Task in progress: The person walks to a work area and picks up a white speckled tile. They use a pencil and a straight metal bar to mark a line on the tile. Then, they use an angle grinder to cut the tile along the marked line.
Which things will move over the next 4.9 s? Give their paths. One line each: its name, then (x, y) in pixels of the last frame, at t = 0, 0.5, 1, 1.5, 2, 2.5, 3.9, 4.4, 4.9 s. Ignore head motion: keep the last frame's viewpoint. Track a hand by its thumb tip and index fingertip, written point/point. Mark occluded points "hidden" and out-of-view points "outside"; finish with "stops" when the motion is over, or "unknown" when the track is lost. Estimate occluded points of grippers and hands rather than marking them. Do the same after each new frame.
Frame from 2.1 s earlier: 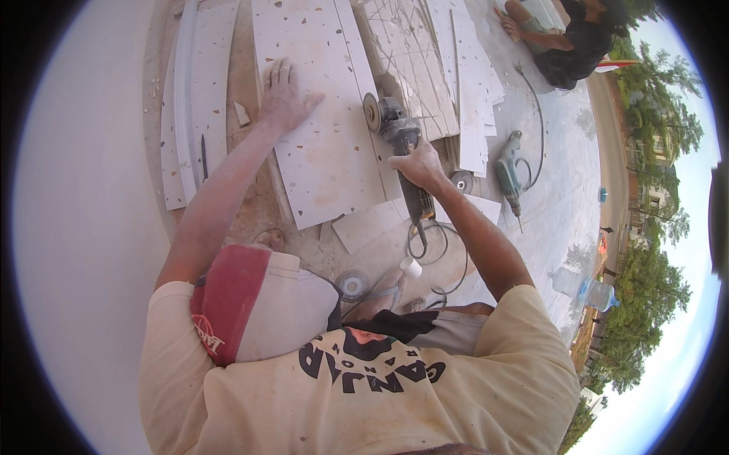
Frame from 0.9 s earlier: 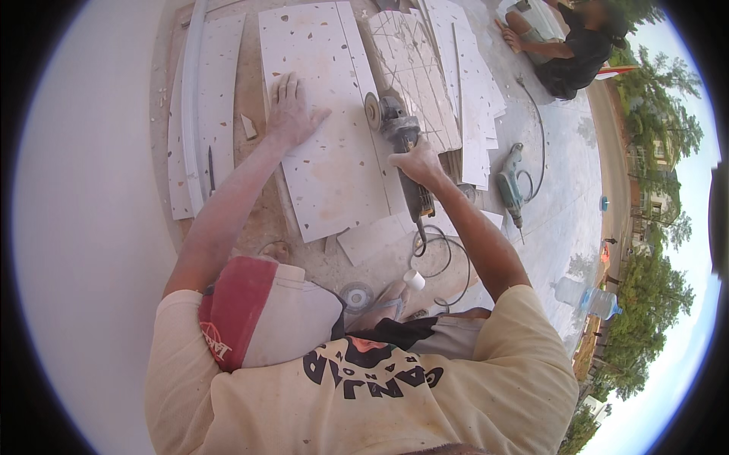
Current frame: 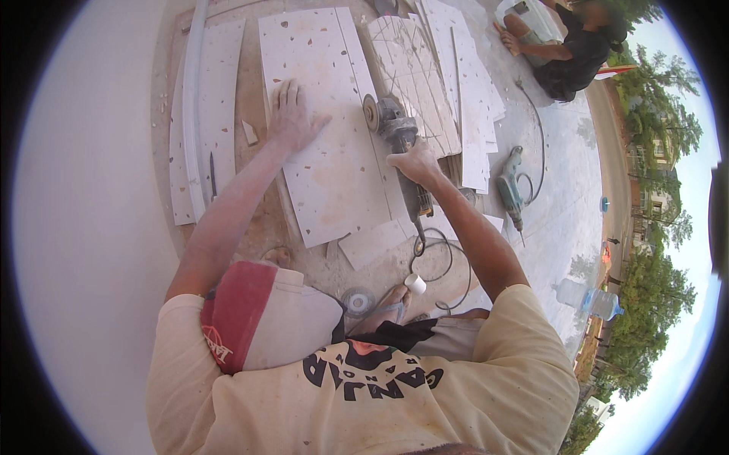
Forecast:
angle grinder: (403, 141) (400, 136) (400, 135) (399, 129) (396, 127) (394, 120) (392, 107) (391, 103) (390, 90)
right hand: (393, 160)/(412, 148) (390, 154)/(410, 140) (390, 154)/(408, 143) (390, 145)/(409, 134) (388, 144)/(408, 131) (385, 134)/(402, 124) (382, 122)/(397, 117) (382, 117)/(395, 116) (379, 107)/(391, 105)

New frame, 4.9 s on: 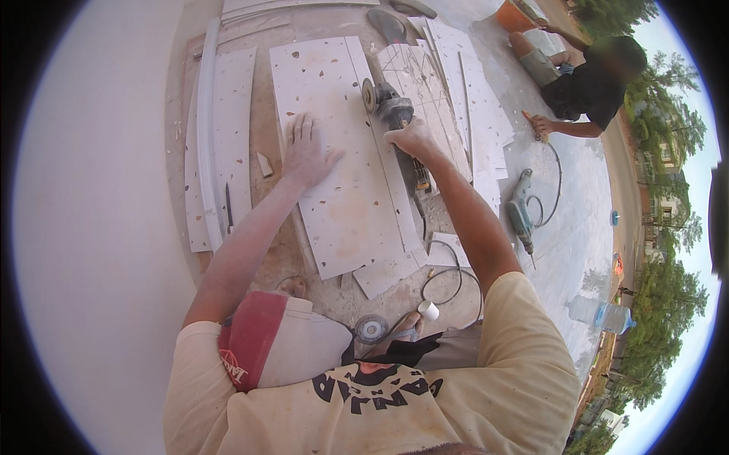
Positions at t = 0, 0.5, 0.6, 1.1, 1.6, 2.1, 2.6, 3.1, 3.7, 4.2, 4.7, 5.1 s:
angle grinder: (401, 122) (399, 121) (398, 120) (397, 114) (396, 111) (392, 103) (398, 115) (419, 143) (437, 168) (454, 203) (449, 230) (445, 228)
large white speckled tile: (339, 156) (338, 155) (337, 155) (336, 155) (334, 155) (332, 155) (330, 156) (325, 164) (331, 177) (346, 172) (355, 186) (357, 190)
right hand: (391, 139)/(403, 136) (390, 138)/(402, 135) (388, 137)/(401, 135) (387, 130)/(400, 129) (386, 127)/(400, 125) (381, 120)/(394, 116) (389, 132)/(401, 128) (410, 150)/(423, 142) (430, 182)/(443, 166) (442, 217)/(457, 193) (443, 247)/(453, 217) (439, 248)/(456, 213)

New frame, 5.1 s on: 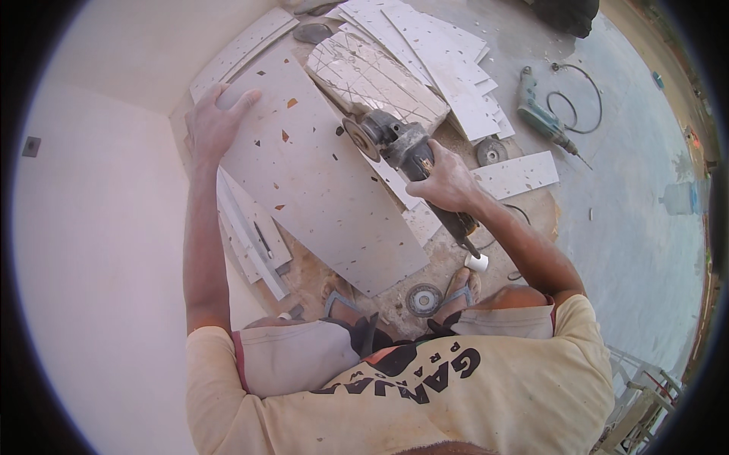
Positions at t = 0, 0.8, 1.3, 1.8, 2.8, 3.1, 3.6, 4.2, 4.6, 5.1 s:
angle grinder: (420, 165) (414, 158) (409, 148) (402, 140) (391, 124) (387, 122) (383, 115) (379, 109) (376, 105) (372, 101)
right hand: (417, 187)/(431, 146) (409, 177)/(425, 138) (405, 170)/(425, 125) (398, 161)/(415, 122) (386, 145)/(405, 100) (381, 142)/(401, 100) (376, 137)/(393, 101) (371, 132)/(389, 95) (369, 128)/(388, 91) (367, 123)/(381, 90)

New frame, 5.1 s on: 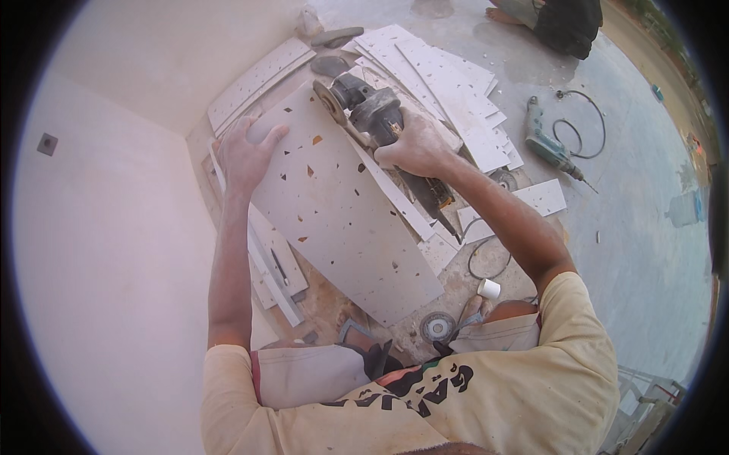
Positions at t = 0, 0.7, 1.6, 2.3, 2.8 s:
angle grinder: (391, 133) (388, 126) (404, 144) (432, 178) (429, 179)
large white speckled tile: (333, 205) (334, 205) (341, 204) (358, 238) (362, 244)
left hand: (284, 128)/(262, 129) (285, 128)/(263, 125) (287, 125)/(267, 122) (297, 151)/(291, 157) (299, 166)/(287, 156)
right hand: (386, 154)/(398, 124) (381, 148)/(396, 116) (391, 164)/(411, 136) (418, 195)/(438, 174) (415, 196)/(429, 177)

